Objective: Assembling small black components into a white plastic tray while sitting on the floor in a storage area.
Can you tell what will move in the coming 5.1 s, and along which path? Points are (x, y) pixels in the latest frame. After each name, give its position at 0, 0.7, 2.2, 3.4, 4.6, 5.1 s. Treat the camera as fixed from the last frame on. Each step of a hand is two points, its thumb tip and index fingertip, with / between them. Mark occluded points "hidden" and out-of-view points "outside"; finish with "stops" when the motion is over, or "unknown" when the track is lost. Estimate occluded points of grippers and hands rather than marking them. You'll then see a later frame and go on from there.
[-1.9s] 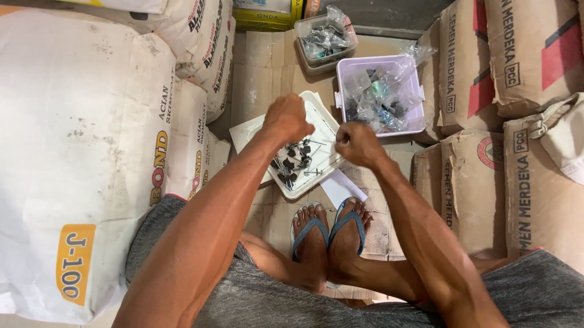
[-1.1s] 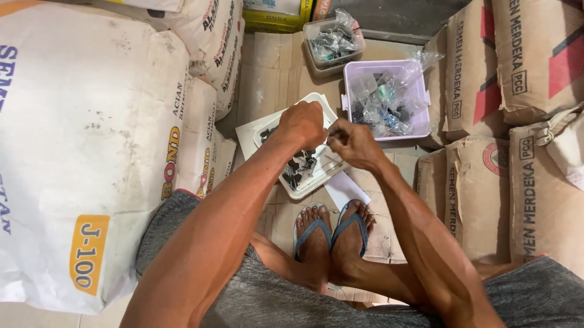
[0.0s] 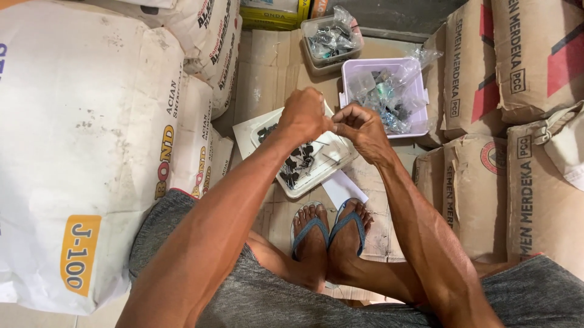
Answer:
nail with black cap: hidden hidden (329, 118) (337, 104) hidden hidden
nail with black cap: hidden hidden hidden hidden (326, 150) (337, 98)
left hand: (324, 120)/(321, 118) (311, 137)/(317, 133) (313, 112)/(313, 111) (320, 103)/(332, 104) (306, 130)/(314, 124) (313, 114)/(318, 107)
right hand: (330, 128)/(334, 119) (313, 173)/(312, 170) (329, 119)/(332, 114) (342, 110)/(347, 92) (320, 158)/(318, 152) (341, 101)/(341, 93)

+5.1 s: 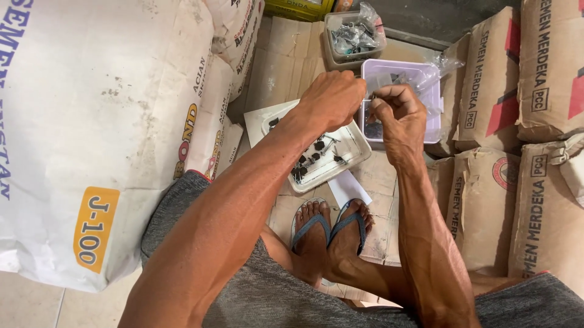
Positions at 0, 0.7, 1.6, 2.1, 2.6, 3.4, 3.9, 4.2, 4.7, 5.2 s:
nail with black cap: hidden hidden hidden hidden (371, 105) (383, 104) hidden hidden hidden hidden
left hand: (340, 110)/(348, 104) (396, 95)/(379, 100) (330, 133)/(328, 122) (333, 130)/(340, 121) (348, 105)/(351, 107) (382, 110)/(373, 107) (335, 136)/(331, 123) (341, 118)/(338, 106) (333, 117)/(338, 109) (324, 122)/(325, 120)
right hand: (376, 101)/(377, 92) (370, 107)/(381, 95) (359, 148)/(359, 143) (320, 163)/(319, 155) (376, 114)/(384, 103) (374, 108)/(378, 103) (354, 154)/(351, 153) (316, 144)/(310, 145) (300, 139)/(300, 138) (331, 144)/(329, 140)

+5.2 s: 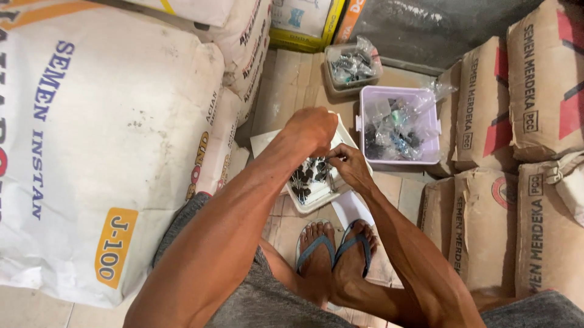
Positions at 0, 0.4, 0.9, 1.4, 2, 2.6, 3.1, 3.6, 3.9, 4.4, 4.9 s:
nail with black cap: hidden hidden hidden hidden (378, 120) (354, 127) hidden hidden hidden hidden hidden
left hand: (320, 143)/(321, 141) (330, 140)/(329, 133) (336, 112)/(339, 105) (339, 114)/(341, 107) (336, 117)/(342, 118) (342, 119)/(349, 122) (335, 128)/(335, 132) (323, 144)/(327, 141) stops
right hand: (329, 162)/(327, 158) (337, 136)/(337, 133) (317, 154)/(310, 154) (320, 162)/(319, 155) (374, 122)/(385, 119) (352, 128)/(356, 129) (339, 137)/(346, 125) (332, 173)/(331, 170) (325, 172)/(322, 169) stops

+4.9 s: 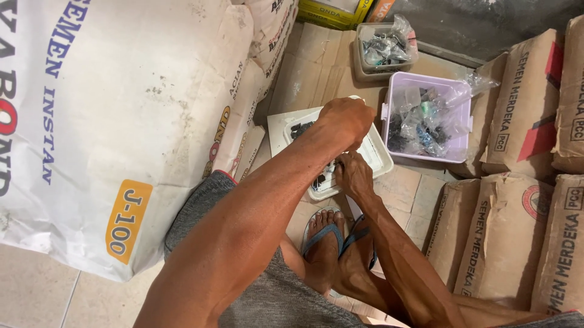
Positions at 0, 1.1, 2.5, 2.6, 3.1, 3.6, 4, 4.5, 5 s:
left hand: (348, 139)/(356, 132) (376, 105)/(384, 106) (355, 133)/(356, 130) (355, 132)/(360, 128) (353, 131)/(360, 128) (352, 130)/(359, 129) (355, 131)/(360, 131) (349, 129)/(356, 127) (350, 136)/(356, 130)
right hand: (340, 167)/(339, 165) (424, 117)/(415, 108) (348, 171)/(348, 165) (343, 164)/(343, 157) (350, 162)/(346, 157) (351, 155)/(353, 149) (331, 165)/(334, 164) (335, 169)/(335, 171) (343, 161)/(341, 157)

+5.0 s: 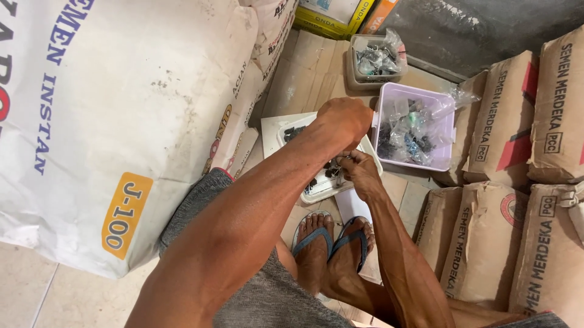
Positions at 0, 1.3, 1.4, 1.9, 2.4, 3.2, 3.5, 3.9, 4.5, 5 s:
left hand: (346, 137)/(352, 131) (362, 110)/(365, 115) (364, 110)/(368, 116) (364, 109)/(365, 112) (377, 121)/(381, 123) (343, 117)/(347, 116) (343, 123)/(347, 120) (346, 126)/(349, 127) (349, 124)/(350, 128) (345, 121)/(346, 124)
right hand: (338, 162)/(336, 157) (403, 125)/(405, 118) (400, 126)/(403, 118) (389, 128)/(390, 120) (378, 128)/(380, 115) (332, 166)/(327, 163) (315, 163)/(310, 158) (306, 169)/(306, 155) (307, 174)/(308, 165) (321, 170)/(316, 164)

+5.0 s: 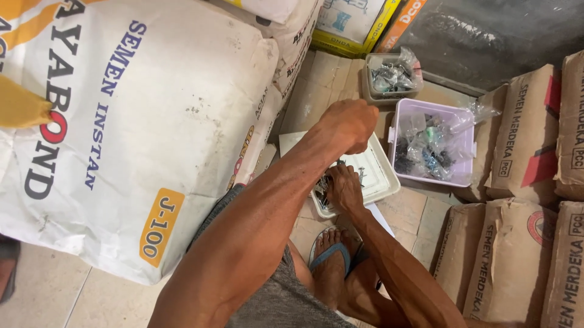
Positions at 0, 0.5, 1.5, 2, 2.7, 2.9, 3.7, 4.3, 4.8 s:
right hand: (334, 183)/(328, 178) (328, 179)/(324, 170) (334, 183)/(332, 174) (335, 188)/(332, 179) (334, 193)/(328, 187) (339, 187)/(334, 183) (316, 164)/(315, 160) (336, 174)/(336, 171) (346, 179)/(342, 176)

